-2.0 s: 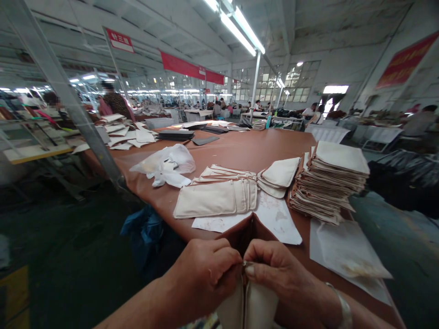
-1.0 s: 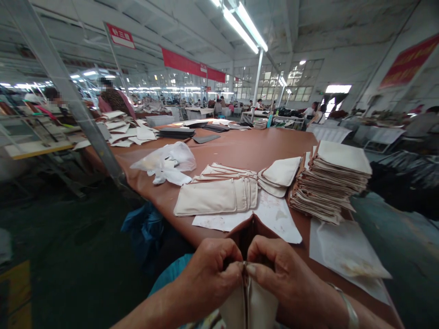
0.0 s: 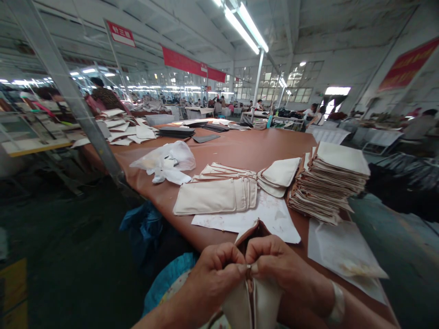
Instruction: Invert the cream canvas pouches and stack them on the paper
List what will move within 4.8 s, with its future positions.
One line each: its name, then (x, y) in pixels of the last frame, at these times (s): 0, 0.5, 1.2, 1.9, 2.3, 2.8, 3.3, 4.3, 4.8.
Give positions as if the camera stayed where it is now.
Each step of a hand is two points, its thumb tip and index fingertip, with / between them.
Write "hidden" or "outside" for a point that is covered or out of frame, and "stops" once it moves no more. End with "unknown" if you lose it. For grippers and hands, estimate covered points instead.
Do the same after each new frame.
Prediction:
cream canvas pouch with brown lining: (251, 294) (252, 295) (246, 293) (246, 304) (247, 301) (249, 303) (250, 301) (247, 298) (248, 294)
left hand: (249, 270)/(242, 278) (238, 263)/(243, 272) (226, 258)/(234, 258) (234, 273)/(240, 283) (233, 276)/(235, 289) (234, 276)/(237, 291) (239, 278)/(240, 292) (244, 267)/(241, 280) (247, 262)/(242, 272)
right hand: (253, 274)/(252, 276) (248, 267)/(251, 275) (247, 269)/(251, 277) (254, 275)/(254, 290) (247, 276)/(253, 285) (247, 278)/(254, 284) (250, 277)/(252, 281) (248, 272)/(249, 275) (253, 269)/(253, 272)

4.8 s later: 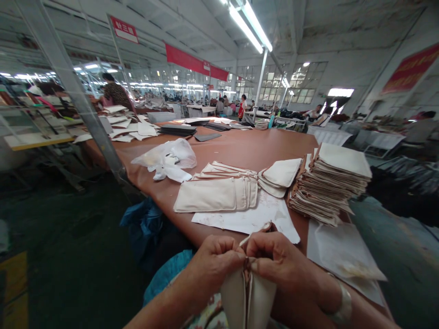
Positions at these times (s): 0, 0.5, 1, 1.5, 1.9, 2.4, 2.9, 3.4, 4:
cream canvas pouch with brown lining: (248, 291) (249, 290) (255, 293) (251, 299) (251, 309) (250, 311) (248, 313) (248, 312) (245, 292)
left hand: (248, 260)/(242, 270) (246, 259)/(244, 276) (237, 279)/(245, 280) (237, 284)/(248, 287) (241, 280)/(242, 295) (233, 288)/(248, 280) (233, 286)/(242, 295) (235, 285)/(238, 296) (248, 266)/(243, 276)
right hand: (253, 267)/(253, 270) (252, 261)/(255, 269) (257, 271)/(257, 282) (259, 278)/(253, 290) (261, 277)/(254, 293) (259, 281)/(257, 293) (257, 282)/(253, 296) (251, 285)/(255, 293) (246, 262)/(251, 262)

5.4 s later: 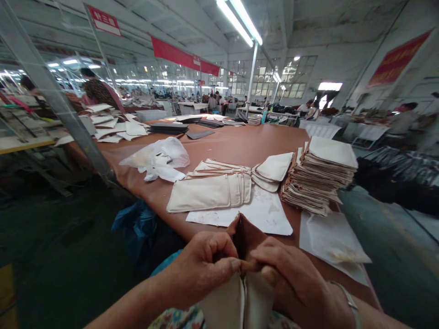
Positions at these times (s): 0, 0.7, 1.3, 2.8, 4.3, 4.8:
cream canvas pouch with brown lining: (241, 294) (259, 292) (254, 294) (252, 276) (227, 245) (238, 276)
left hand: (242, 266)/(231, 273) (249, 270)/(238, 282) (256, 272)/(232, 284) (233, 267)/(218, 269) (205, 251)/(211, 244) (239, 267)/(231, 266)
right hand: (266, 277)/(253, 269) (260, 274)/(257, 278) (265, 282)/(268, 285) (272, 253)/(273, 263) (254, 213)/(248, 214) (251, 256)/(243, 247)

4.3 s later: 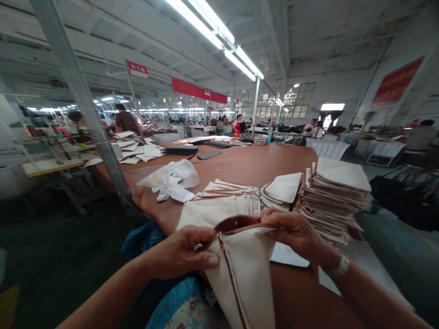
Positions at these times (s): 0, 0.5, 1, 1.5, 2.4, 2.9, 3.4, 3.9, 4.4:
cream canvas pouch with brown lining: (241, 270) (253, 303) (250, 304) (252, 303) (248, 318) (245, 312) (255, 307) (258, 313) (256, 315)
left hand: (222, 273)/(226, 268) (254, 294)/(246, 293) (258, 295)/(246, 297) (256, 294)/(246, 301) (264, 305)/(253, 304) (260, 295)/(247, 305) (255, 285)/(246, 296) (255, 278)/(247, 295) (260, 285)/(248, 297)
right hand: (266, 238)/(260, 238) (265, 283)/(256, 272) (260, 285)/(256, 289) (254, 270)/(258, 281) (260, 287)/(260, 300) (265, 268)/(254, 266) (256, 265)/(264, 281) (252, 287)/(256, 287) (254, 285)/(253, 286)

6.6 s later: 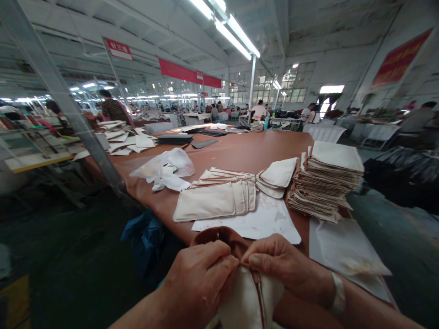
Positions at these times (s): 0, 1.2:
cream canvas pouch with brown lining: (247, 292) (240, 298)
left hand: (234, 268)/(240, 270) (232, 258)/(231, 274)
right hand: (251, 264)/(246, 276) (251, 276)/(250, 284)

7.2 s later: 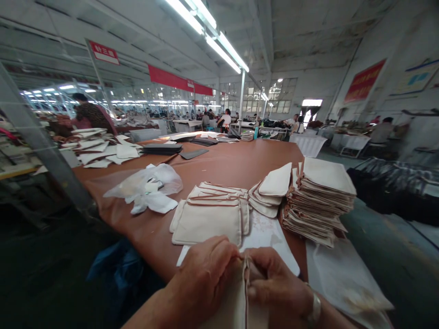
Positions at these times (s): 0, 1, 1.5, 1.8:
cream canvas pouch with brown lining: (241, 297) (252, 321) stops
left hand: (235, 262)/(236, 274) (239, 282)/(239, 294) (246, 295)/(247, 294) (243, 280)/(241, 302)
right hand: (250, 300)/(240, 285) (247, 316)/(266, 318) (254, 318)/(264, 319) (253, 327)/(266, 323)

